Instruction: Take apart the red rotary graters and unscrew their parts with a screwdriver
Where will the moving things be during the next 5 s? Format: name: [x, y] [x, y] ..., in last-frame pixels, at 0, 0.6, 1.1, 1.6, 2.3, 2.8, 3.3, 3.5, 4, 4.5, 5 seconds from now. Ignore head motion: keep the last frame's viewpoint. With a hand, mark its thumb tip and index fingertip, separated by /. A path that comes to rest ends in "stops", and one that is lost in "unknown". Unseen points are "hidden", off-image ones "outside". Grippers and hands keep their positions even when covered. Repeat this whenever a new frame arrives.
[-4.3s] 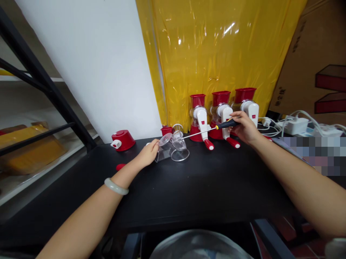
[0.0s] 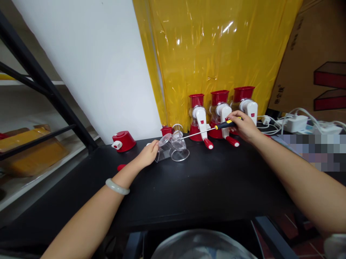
right hand: [227, 117]/[230, 118] [229, 115]/[228, 121] [227, 118]/[229, 119] [229, 115]/[228, 121] [229, 115]/[230, 118] [226, 117]/[229, 120] [226, 119]/[229, 117] [228, 116]/[229, 119] [225, 119]/[229, 115] [236, 113]/[228, 119] [226, 119]/[225, 121]

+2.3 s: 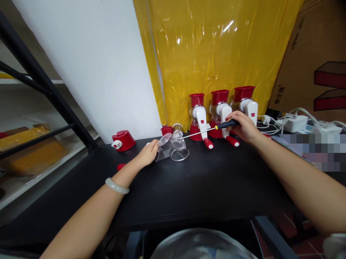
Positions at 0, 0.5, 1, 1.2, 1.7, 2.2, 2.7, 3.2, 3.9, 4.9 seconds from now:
right hand: [230, 115]/[231, 118] [227, 116]/[229, 119] [226, 119]/[229, 116] [228, 115]/[230, 118] [225, 118]/[230, 114] [237, 113]/[228, 118] [227, 118]/[225, 120] [227, 120]/[225, 119] [230, 119]/[226, 122] [226, 125]/[229, 119]

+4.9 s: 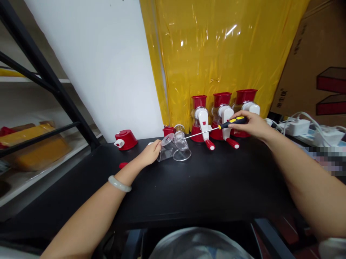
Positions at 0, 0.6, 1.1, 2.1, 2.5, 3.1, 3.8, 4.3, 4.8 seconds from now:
right hand: [228, 127]/[230, 121] [225, 128]/[228, 129] [228, 122]/[231, 127] [228, 124]/[232, 129] [227, 127]/[232, 133] [225, 129]/[231, 130] [228, 128]/[226, 124] [223, 132]/[217, 126] [221, 132]/[219, 129]

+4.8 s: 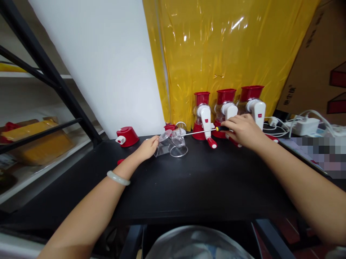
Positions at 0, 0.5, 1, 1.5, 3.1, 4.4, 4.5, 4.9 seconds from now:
right hand: [224, 130]/[221, 127] [224, 129]/[224, 128] [232, 115]/[233, 115] unknown

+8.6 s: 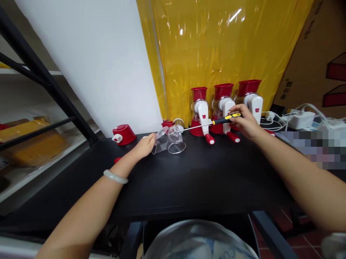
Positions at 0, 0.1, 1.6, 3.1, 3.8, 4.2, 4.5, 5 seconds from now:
right hand: [229, 118]/[231, 111] [231, 112]/[231, 113] [235, 108]/[230, 115] [227, 114]/[230, 111] [231, 117]/[232, 112] [229, 111]/[230, 114] [231, 115]/[233, 110] [228, 115]/[232, 109]

